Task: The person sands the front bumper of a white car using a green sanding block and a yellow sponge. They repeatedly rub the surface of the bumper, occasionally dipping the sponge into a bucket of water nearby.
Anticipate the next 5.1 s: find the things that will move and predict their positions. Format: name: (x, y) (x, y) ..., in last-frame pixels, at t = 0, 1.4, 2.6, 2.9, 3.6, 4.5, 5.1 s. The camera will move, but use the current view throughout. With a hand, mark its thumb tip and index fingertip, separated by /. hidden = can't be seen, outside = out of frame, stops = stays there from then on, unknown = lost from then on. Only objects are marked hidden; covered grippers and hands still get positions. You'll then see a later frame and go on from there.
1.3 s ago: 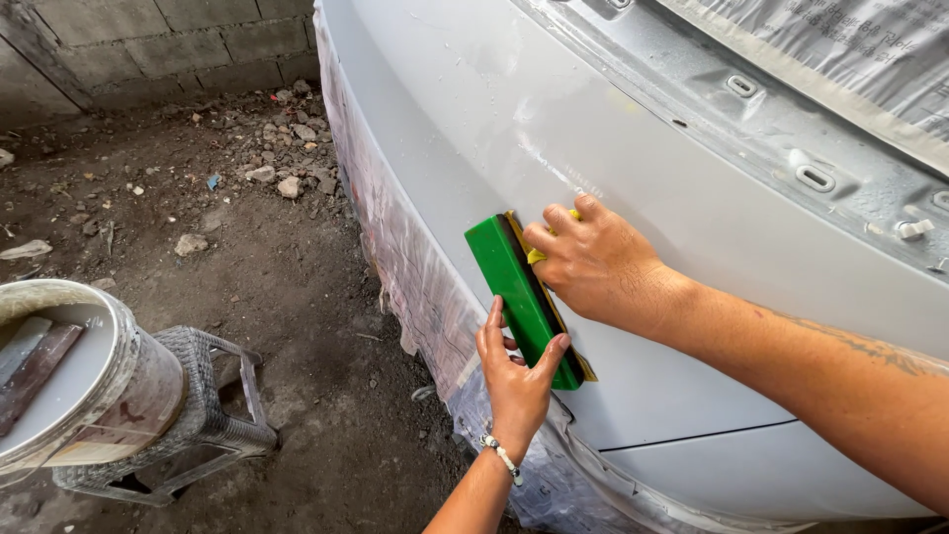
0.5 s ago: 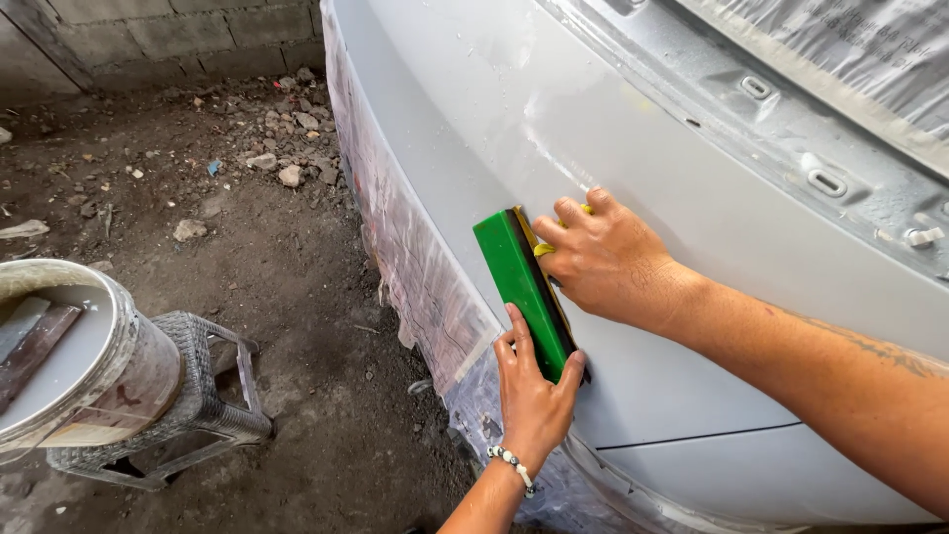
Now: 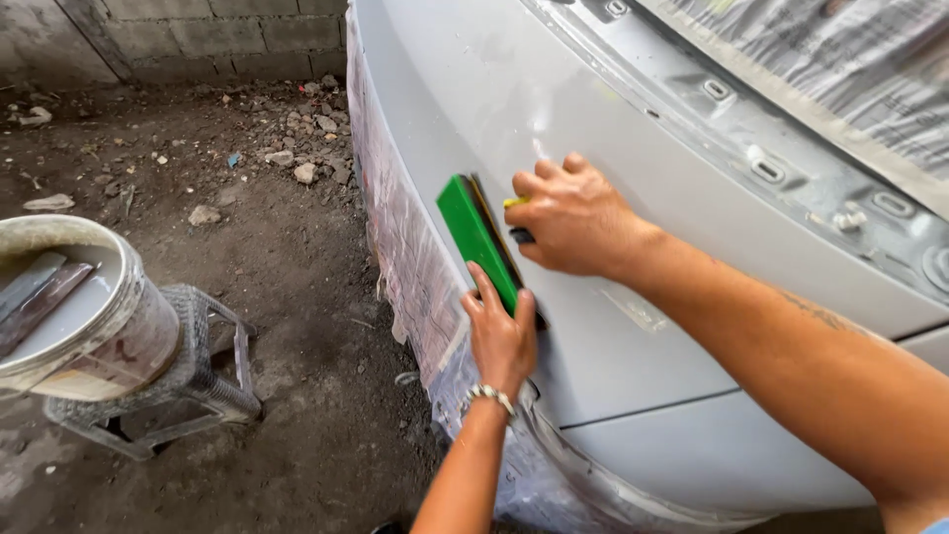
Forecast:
green sanding block: (486, 252) (521, 289) (574, 326) (594, 348) (582, 386) (627, 429) (630, 447)
yellow and dark gray sponge: (520, 223) (590, 237) (595, 231) (629, 259) (763, 384) stops
left hand: (528, 292)/(465, 263) (507, 234)/(469, 225) (572, 267)/(518, 240) (599, 296)/(538, 265) (571, 332)/(519, 309) (635, 386)/(574, 353) (642, 408)/(581, 372)
right hand: (531, 246)/(531, 229) (585, 267)/(581, 245) (588, 253)/(598, 238) (615, 282)/(630, 266) (732, 380)/(751, 374) stops

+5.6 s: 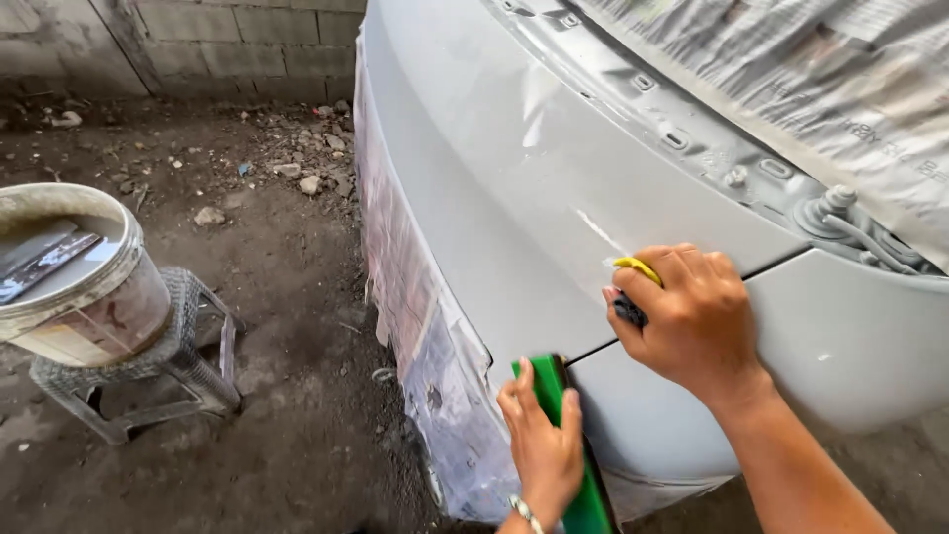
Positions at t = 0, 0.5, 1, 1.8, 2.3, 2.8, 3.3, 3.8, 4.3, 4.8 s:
green sanding block: (571, 449) (541, 452) (527, 436) (529, 450) (527, 432) (547, 456) (523, 398) (487, 356) (488, 439) (481, 469)
yellow and dark gray sponge: (632, 295) (629, 298) (632, 295) (629, 292) (607, 303) (533, 288) (528, 284) (523, 293) (497, 298) (553, 374)
left hand: (571, 387)/(518, 351) (532, 381)/(487, 353) (527, 399)/(483, 371) (524, 403)/(479, 377) (529, 390)/(487, 363) (560, 404)/(512, 368) (530, 362)/(485, 337) (486, 309)/(451, 289) (467, 380)/(449, 362) (460, 407)/(446, 387)
right hand: (612, 291)/(622, 282) (608, 293)/(618, 290) (612, 287)/(622, 286) (609, 283)/(619, 285) (591, 297)/(599, 296) (538, 283)/(544, 287) (524, 280)/(537, 282) (530, 286)/(536, 292) (482, 311)/(496, 303) (535, 411)/(533, 377)

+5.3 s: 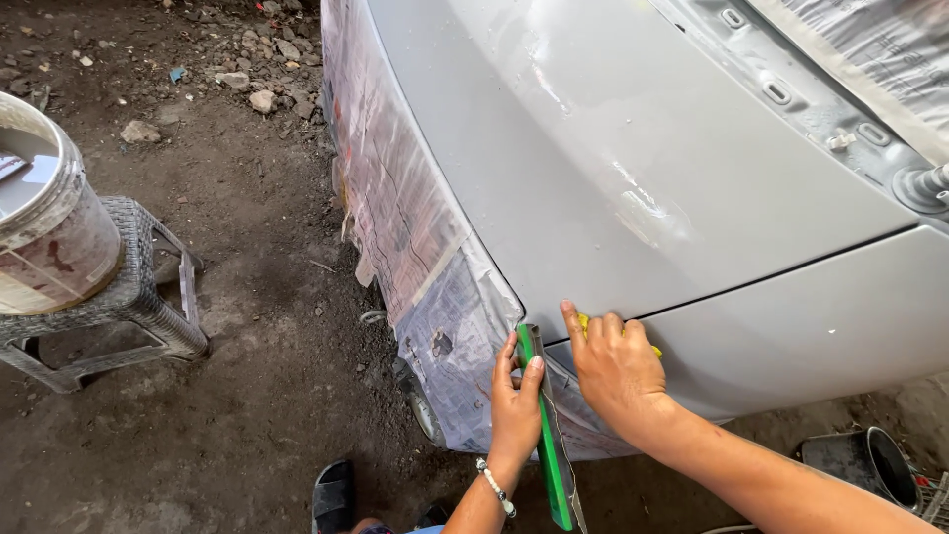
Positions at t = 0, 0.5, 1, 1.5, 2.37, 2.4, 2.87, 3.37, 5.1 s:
green sanding block: (549, 427) (533, 429) (528, 428) (537, 429) (421, 379) (419, 380) (369, 409) (101, 256) outside
yellow and dark gray sponge: (608, 335) (585, 340) (621, 316) (596, 377) (426, 291) (431, 304) (398, 369) (124, 196) outside
left hand: (539, 363)/(514, 335) (519, 365)/(499, 337) (518, 364)/(494, 337) (525, 364)/(500, 338) (407, 311)/(403, 297) (403, 310)/(402, 297) (351, 345)/(371, 343) (68, 182)/(104, 181) outside
right hand: (592, 353)/(574, 298) (571, 365)/(542, 321) (614, 339)/(614, 275) (593, 400)/(589, 349) (434, 256)/(424, 257) (440, 275)/(428, 275) (394, 367)/(396, 337) (113, 202)/(125, 171) outside

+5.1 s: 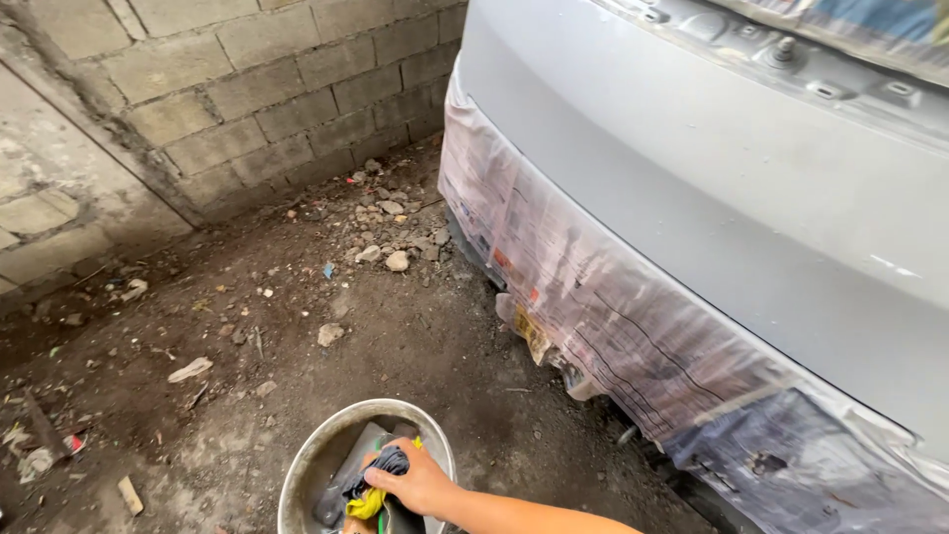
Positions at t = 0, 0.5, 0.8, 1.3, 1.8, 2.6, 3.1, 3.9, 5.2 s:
green sanding block: (385, 513) (433, 478) (556, 419) (778, 414) (829, 428) (874, 453) outside (783, 313) (794, 316)
yellow and dark gray sponge: (378, 478) (432, 425) (566, 367) outside (801, 244) (890, 351) (903, 286) (845, 264) (837, 261)
left hand: (359, 519)/(381, 501) (418, 420)/(432, 405) (530, 351)/(540, 345) (755, 346)/(741, 344) (795, 376)/(757, 367) (825, 419)/(793, 402) outside/(889, 381) (776, 290)/(725, 290) (783, 294)/(729, 292)
right hand: (368, 483)/(385, 450) (414, 442)/(431, 388) (551, 369)/(553, 348) (943, 317)/outside (789, 270)/(762, 248) (894, 383)/(851, 365) (912, 300)/(861, 278) (844, 285)/(815, 265) (831, 279)/(796, 259)

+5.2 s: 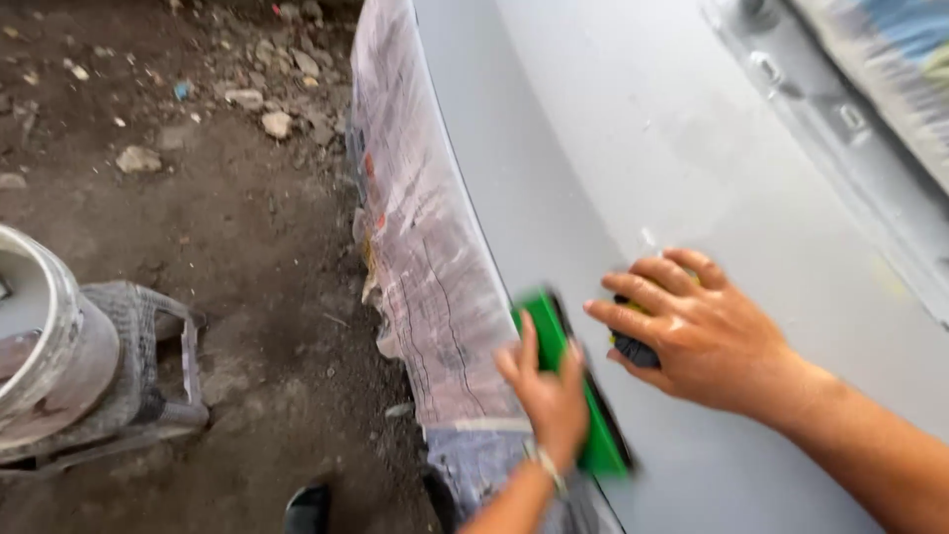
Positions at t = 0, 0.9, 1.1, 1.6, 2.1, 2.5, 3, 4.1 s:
green sanding block: (572, 383) (561, 385) (568, 396) (555, 376) (585, 463) (603, 484) (564, 406) (581, 342)
yellow and dark gray sponge: (636, 335) (627, 341) (625, 337) (621, 337) (622, 336) (627, 337) (687, 409) (681, 377)
left hand: (576, 350)/(523, 318) (560, 346)/(508, 318) (570, 360)/(516, 329) (554, 338)/(503, 309) (587, 420)/(536, 380) (611, 445)/(552, 399) (565, 368)/(507, 337) (594, 305)/(538, 263)
right hand: (617, 356)/(590, 306) (607, 358)/(584, 317) (609, 361)/(586, 315) (600, 358)/(578, 316) (604, 357)/(585, 310) (610, 366)/(591, 325) (679, 416)/(665, 375) (675, 396)/(652, 352)

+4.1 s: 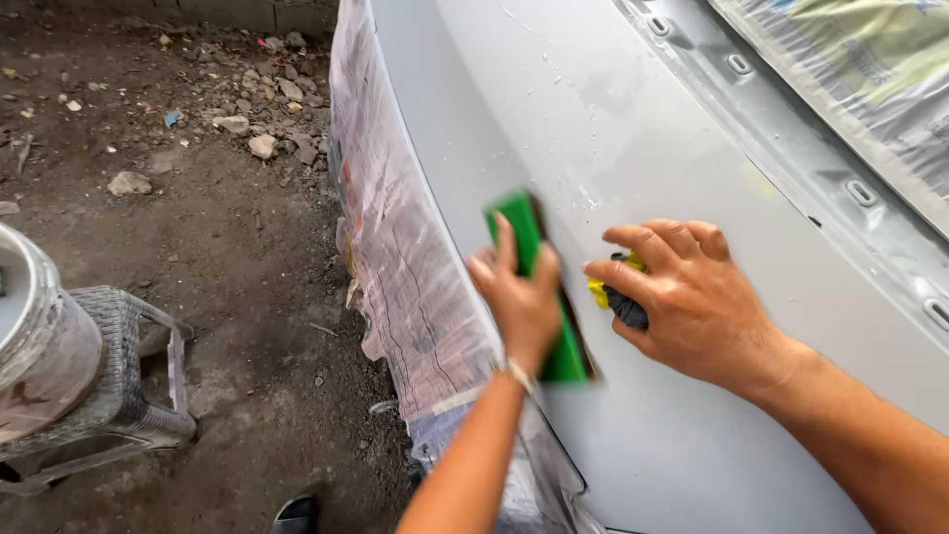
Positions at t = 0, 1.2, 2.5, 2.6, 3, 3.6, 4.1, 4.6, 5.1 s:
green sanding block: (541, 288) (551, 248) (506, 199) (527, 278) (500, 198) (510, 190) (473, 165) (482, 189) (512, 239)
yellow and dark gray sponge: (620, 292) (641, 268) (593, 235) (576, 218) (563, 183) (557, 150) (552, 151) (550, 152) (552, 143)
left hand: (550, 251)/(498, 217) (568, 215)/(510, 176) (518, 164)/(467, 134) (547, 257)/(495, 214) (514, 163)/(465, 132) (532, 164)/(487, 116) (490, 143)/(445, 117) (486, 149)/(439, 122) (528, 212)/(482, 159)
right hand: (617, 313)/(591, 269) (630, 283)/(628, 220) (560, 265)/(586, 223) (561, 219)/(574, 206) (549, 169)/(569, 166) (535, 136)/(558, 135) (529, 138)/(555, 140) (527, 139)/(553, 138) (530, 130)/(553, 129)

